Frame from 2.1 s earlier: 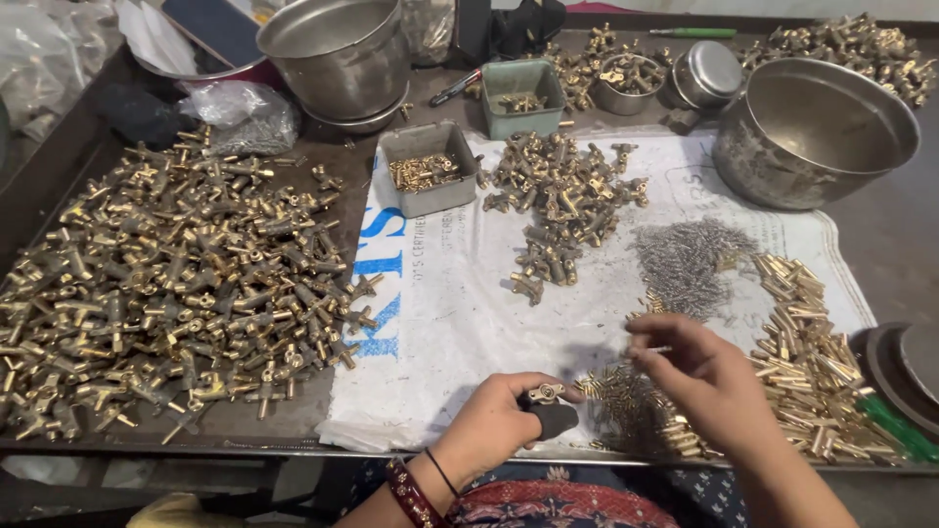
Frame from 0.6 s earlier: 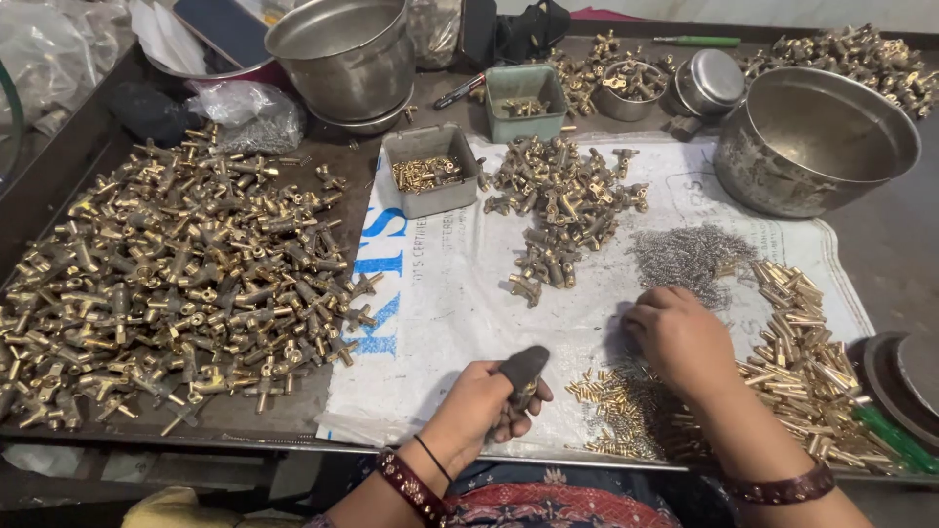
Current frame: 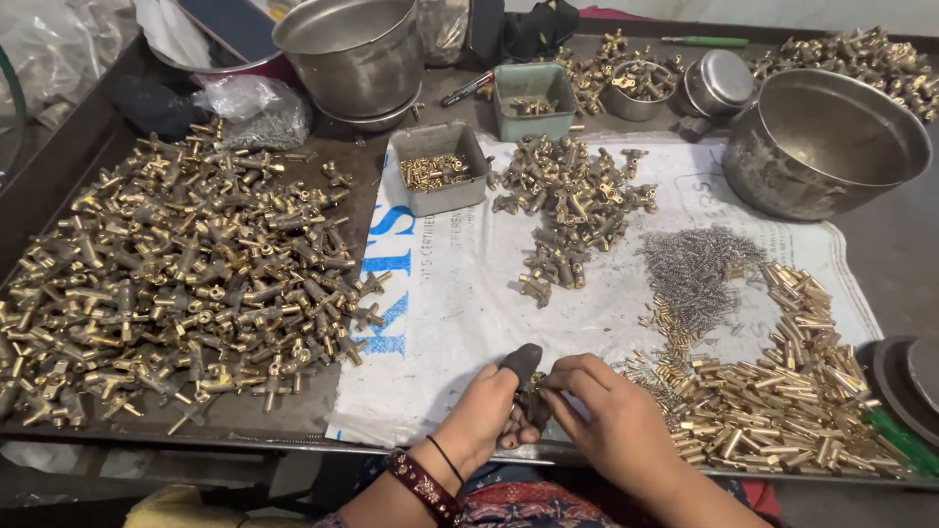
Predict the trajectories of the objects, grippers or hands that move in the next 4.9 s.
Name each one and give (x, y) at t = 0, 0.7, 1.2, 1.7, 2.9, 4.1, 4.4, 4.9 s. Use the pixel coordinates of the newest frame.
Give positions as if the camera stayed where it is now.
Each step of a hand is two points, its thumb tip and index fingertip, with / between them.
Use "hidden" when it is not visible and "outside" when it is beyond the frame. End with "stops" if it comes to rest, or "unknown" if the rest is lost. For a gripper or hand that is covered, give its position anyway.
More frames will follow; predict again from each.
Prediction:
brass valve body: (536, 290) (536, 290) (516, 379) (549, 388) (551, 386) (537, 402) (529, 397) (536, 394)
left hand: (520, 368)/(539, 389) (518, 364)/(540, 383) (529, 401)/(552, 371) (544, 418)/(563, 402) (560, 409)/(582, 387) (539, 372)/(550, 410) (533, 349)/(546, 402) (542, 352)/(550, 396)
right hand: (550, 399)/(552, 386) (537, 305)/(542, 289) (610, 420)/(592, 406) (589, 416)/(580, 392) (790, 352)/(788, 328) (659, 318)/(654, 307) (648, 329)/(649, 319) (665, 331)/(667, 314)

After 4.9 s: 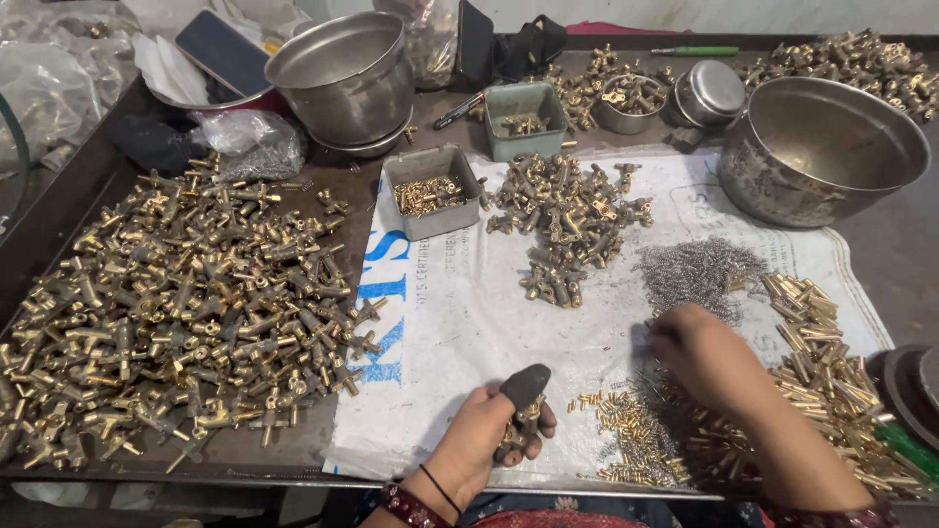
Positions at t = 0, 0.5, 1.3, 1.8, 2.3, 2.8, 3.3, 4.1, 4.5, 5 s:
brass valve body: hidden hidden hidden (564, 272) (523, 390) (547, 410) (537, 397) (554, 415) (547, 417) (552, 435)
short brass rod: hidden hidden hidden hidden hidden hidden (760, 382) (575, 406) (570, 397) hidden
left hand: (532, 374)/(543, 419) (519, 370)/(536, 406) (515, 376)/(521, 409) (538, 386)/(539, 412) (542, 410)/(557, 395) (552, 436)/(567, 413) (556, 415)/(571, 406) (562, 442)/(573, 430) (566, 442)/(575, 430) (558, 417)/(568, 432)
right hand: (659, 346)/(661, 329) (541, 423)/(542, 410) (556, 332)/(561, 315) (553, 290)/(566, 263) (639, 383)/(622, 363) (573, 415)/(572, 396) (763, 386)/(759, 364) (580, 403)/(578, 391) (593, 392)/(582, 378) (569, 436)/(561, 409)

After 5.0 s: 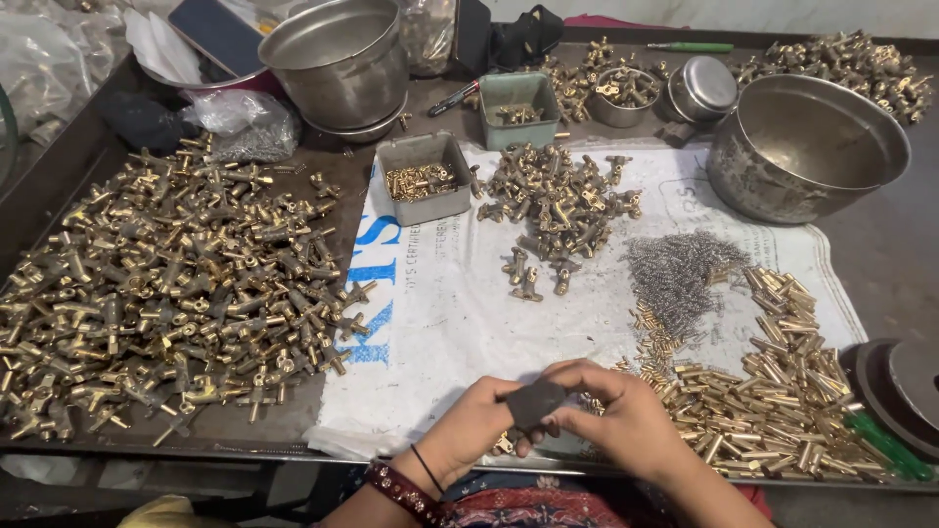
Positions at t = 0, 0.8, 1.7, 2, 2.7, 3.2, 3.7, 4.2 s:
brass valve body: (537, 421) (508, 398) (508, 405) (510, 408) hidden hidden hidden hidden
brass valve body: (563, 276) (563, 276) (563, 276) (563, 276) (563, 276) (558, 308) (508, 367) (373, 293)
left hand: (543, 404)/(552, 418) (512, 350)/(526, 395) (506, 369)/(527, 387) (510, 372)/(527, 392) (516, 368)/(528, 381) (516, 381)/(529, 378) (523, 385)/(531, 344) (380, 313)/(389, 291)
right hand: (554, 422)/(546, 396) (557, 389)/(556, 379) (527, 406)/(526, 392) (528, 407)/(531, 393) (557, 309)/(557, 296) (559, 325)/(554, 306) (663, 343)/(668, 328) (637, 336)/(638, 320)

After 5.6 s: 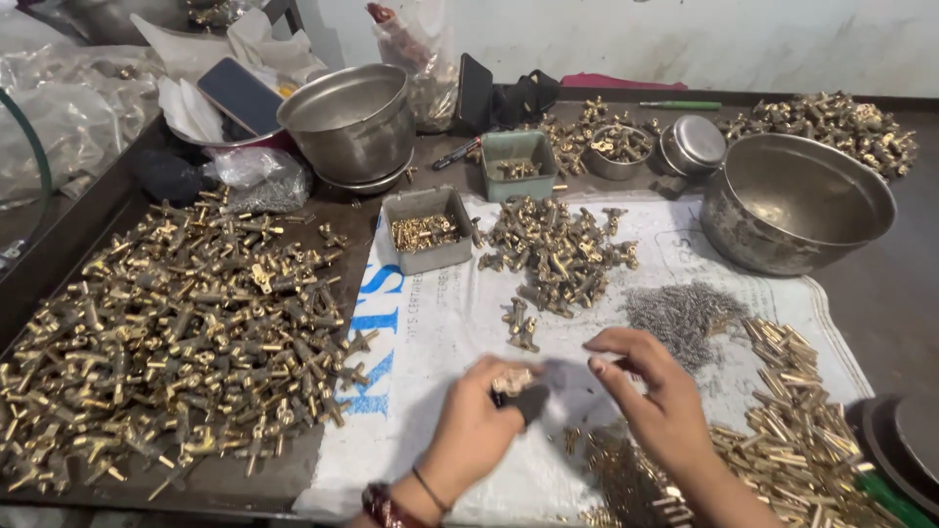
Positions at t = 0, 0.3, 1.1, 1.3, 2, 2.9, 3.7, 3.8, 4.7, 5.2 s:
brass valve body: (511, 381) (509, 258) hidden hidden (514, 204) hidden (495, 247) (494, 246) (493, 244) (500, 296)
small heap of brass valve bodies: (558, 254) (563, 254) (559, 289) (559, 327) (559, 308) (536, 331) stops
small dark metal block: (669, 186) (669, 186) (669, 186) (669, 186) (669, 186) (669, 186) (669, 186) (666, 176) (653, 190) (650, 197)
left hand: (526, 414)/(542, 378) (520, 276)/(526, 247) (526, 237)/(526, 219) (519, 278)/(528, 260) (529, 212)/(530, 196) (520, 264)/(526, 247) (513, 255)/(515, 243) (512, 254)/(514, 243) (510, 252)/(512, 244) (488, 265)/(499, 245)
right hand: (600, 365)/(594, 349) (634, 237)/(637, 231) (561, 243)/(555, 236) (572, 272)/(555, 271) (584, 185)/(574, 194) (558, 259)/(545, 254) (642, 204)/(656, 188) (659, 191)/(678, 178) (647, 202)/(661, 187) (608, 342)/(604, 320)

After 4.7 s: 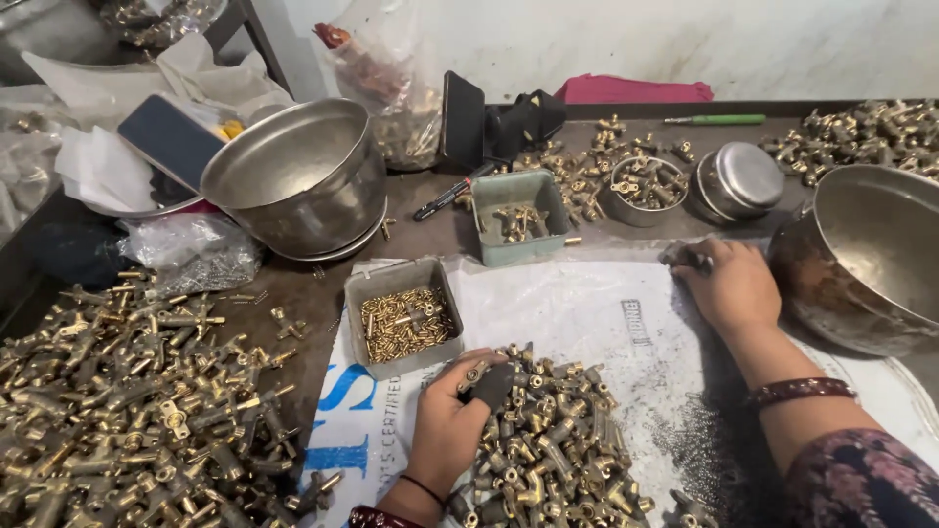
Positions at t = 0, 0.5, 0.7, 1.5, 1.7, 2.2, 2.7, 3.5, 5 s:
brass valve body: (474, 375) (487, 465) (494, 516) outside outside outside outside outside outside
left hand: (499, 380)/(503, 363) (470, 401)/(484, 370) (468, 418)/(483, 382) outside outside outside outside outside outside
right hand: (678, 270)/(696, 250) outside/(641, 502) outside outside outside outside outside outside outside

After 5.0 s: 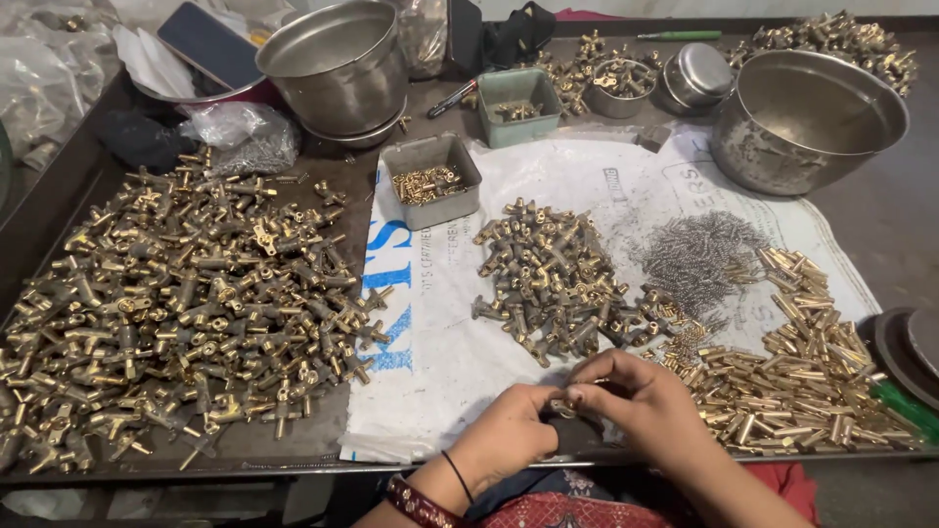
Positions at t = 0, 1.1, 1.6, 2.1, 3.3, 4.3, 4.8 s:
brass valve body: (562, 403) (545, 406) (547, 413) (541, 430) hidden hidden hidden
brass valve body: hidden hidden hidden (659, 328) (556, 401) stops
short brass rod: hidden hidden hidden hidden hidden (790, 293) (597, 387)
left hand: (567, 439)/(587, 424) (535, 363)/(559, 401) (540, 387)/(560, 405) (554, 379)/(546, 424) (578, 424)/(591, 407) (581, 421)/(584, 415) (577, 423)/(587, 419)
right hand: (580, 396)/(579, 391) (576, 408)/(574, 391) (571, 413)/(573, 401) (653, 345)/(653, 322) (667, 359)/(669, 342) (795, 311)/(800, 296) (615, 398)/(605, 385)

